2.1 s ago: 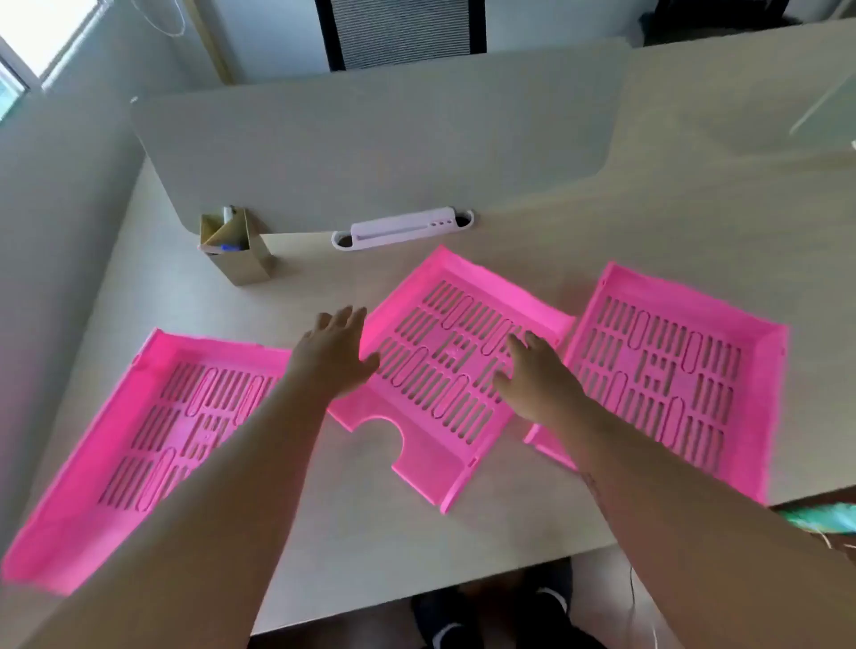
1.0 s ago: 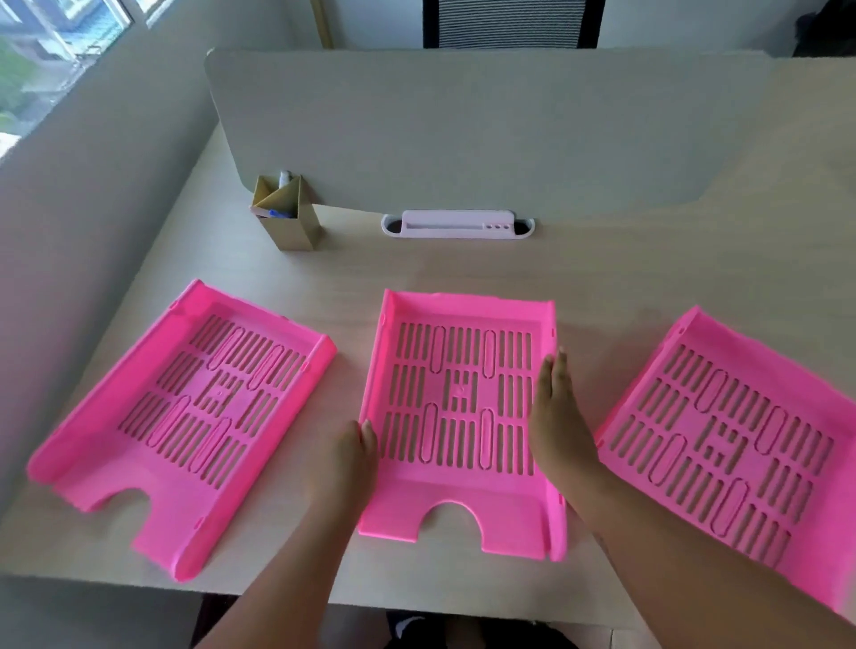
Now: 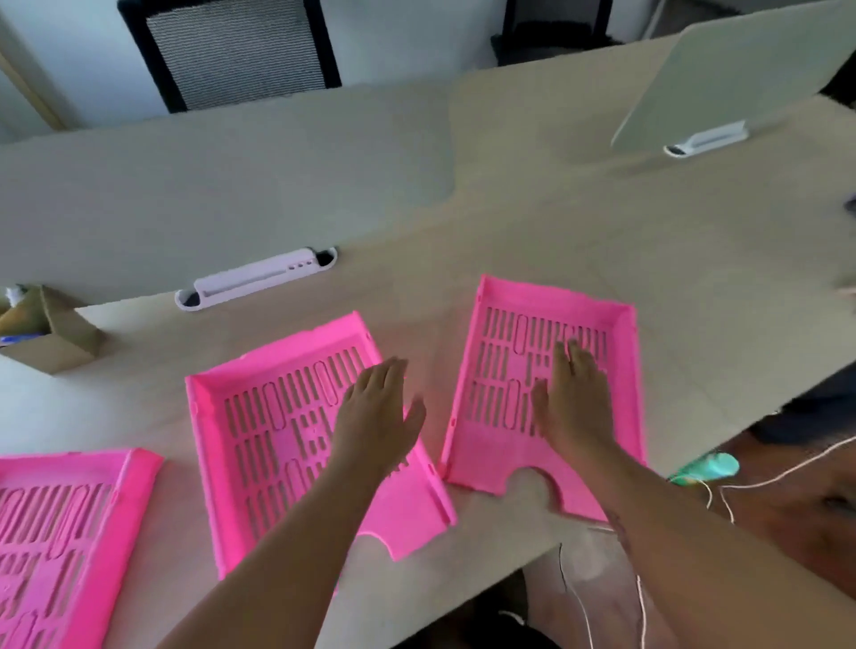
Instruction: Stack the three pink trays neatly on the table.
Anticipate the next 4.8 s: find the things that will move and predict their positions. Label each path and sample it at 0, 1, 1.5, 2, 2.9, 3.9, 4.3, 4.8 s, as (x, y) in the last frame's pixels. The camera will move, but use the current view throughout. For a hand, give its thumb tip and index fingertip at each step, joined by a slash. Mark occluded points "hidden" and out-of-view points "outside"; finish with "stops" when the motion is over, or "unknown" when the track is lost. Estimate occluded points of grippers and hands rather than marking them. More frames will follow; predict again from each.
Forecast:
pink plastic letter tray: (542, 385) (459, 352) (323, 422) (313, 438) stops
pink plastic letter tray: (40, 562) (40, 562) (40, 562) (40, 562) (40, 562) outside (11, 524) (286, 414)
left hand: (416, 397)/(402, 363) (372, 381)/(374, 386) (200, 491)/(208, 506) (193, 516)/(198, 524) outside outside outside (123, 573)/(120, 573)
right hand: (544, 379)/(564, 343) (556, 339)/(547, 309) (412, 380)/(409, 344) (398, 394)/(395, 357) (149, 508)/(141, 448) (22, 583)/(44, 552) (106, 483)/(120, 433) (390, 398)/(374, 342)

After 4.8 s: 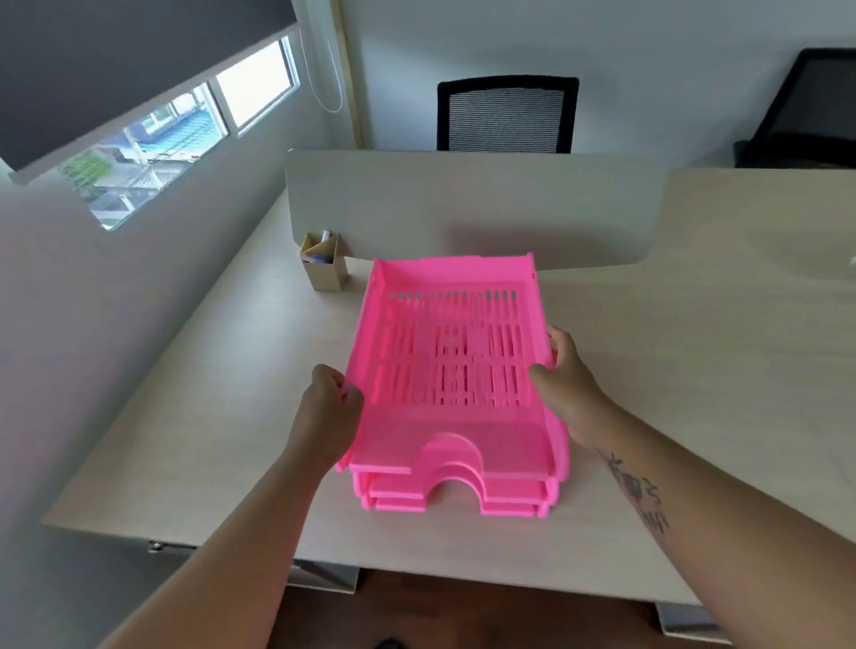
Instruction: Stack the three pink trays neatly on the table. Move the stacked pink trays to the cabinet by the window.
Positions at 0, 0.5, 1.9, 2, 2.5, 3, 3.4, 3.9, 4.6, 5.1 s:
pink plastic letter tray: (455, 442) (455, 442) (445, 439) (440, 430) (237, 489) hidden hidden hidden hidden hidden
pink plastic letter tray: (455, 408) (455, 408) (447, 398) (441, 388) (207, 442) hidden hidden hidden hidden hidden
pink plastic letter tray: (452, 359) (457, 368) (446, 341) (436, 330) (147, 392) hidden hidden hidden hidden hidden
left hand: (346, 388)/(343, 389) (360, 395)/(359, 399) (345, 392)/(364, 402) (334, 385)/(355, 395) outside/(53, 582) unknown
right hand: (536, 370)/(538, 329) (533, 378)/(541, 342) (528, 402)/(518, 403) (524, 388)/(511, 389) (303, 386)/(290, 392) unknown

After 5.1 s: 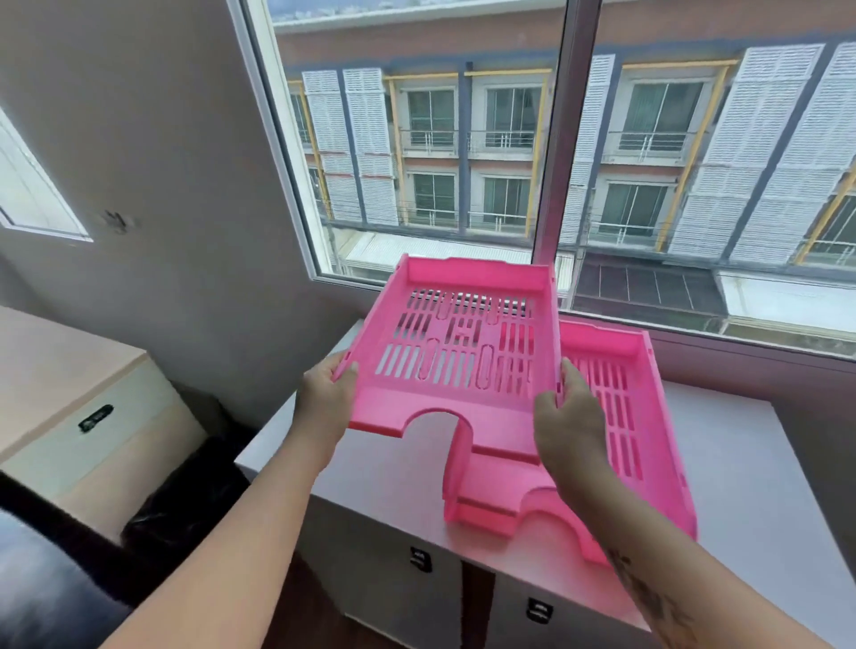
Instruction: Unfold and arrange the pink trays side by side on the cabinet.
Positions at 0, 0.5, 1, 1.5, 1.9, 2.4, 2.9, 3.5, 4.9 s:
pink plastic letter tray: (575, 462) (575, 462) (575, 462) (575, 462) (575, 462) (575, 462) (575, 462) (575, 462) (525, 404)
pink plastic letter tray: (588, 422) (588, 422) (588, 422) (559, 416) (543, 412) (527, 400) (641, 425) (734, 498) (687, 451)
pink plastic letter tray: (457, 345) (344, 379) stops
left hand: (353, 362)/(371, 353) (250, 399)/(257, 384) (269, 379)/(260, 363) (481, 388)/(462, 369) (459, 394)/(465, 404) (440, 373)/(440, 387) (542, 389)/(538, 394) (641, 464)/(625, 463) (621, 485)/(579, 447)
right hand: (546, 397)/(555, 358) (397, 411)/(408, 385) (395, 381)/(418, 359) (628, 397)/(646, 382) (643, 440)/(635, 416) (613, 425)/(601, 418) (771, 481)/(749, 466) outside (682, 519)/(663, 484)

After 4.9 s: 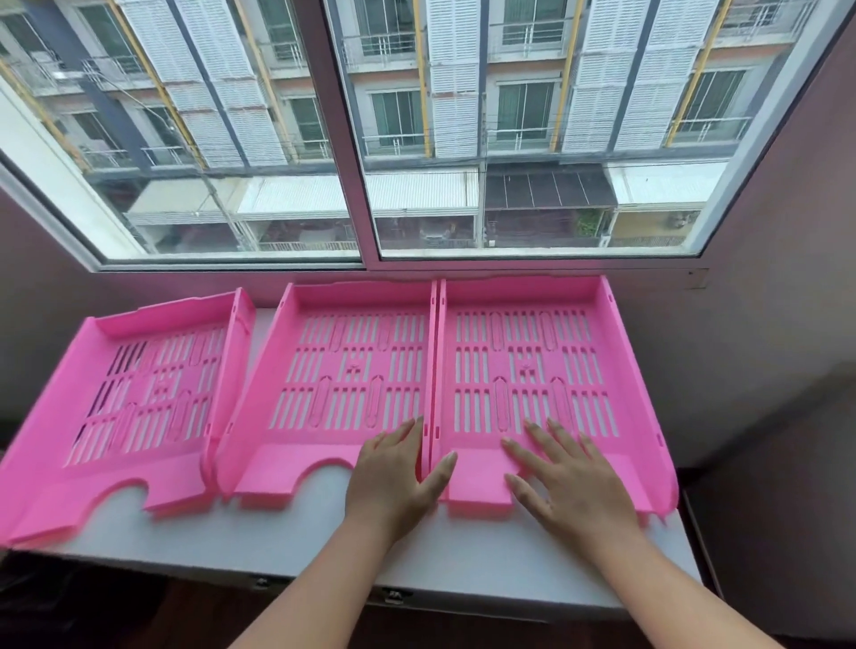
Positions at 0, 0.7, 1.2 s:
pink plastic letter tray: (348, 385) (348, 390) (325, 391)
left hand: (451, 452)/(418, 413) (414, 459)/(384, 408) (247, 454)/(205, 407)
right hand: (508, 474)/(502, 431) (481, 451)/(494, 405) (414, 456)/(446, 400)

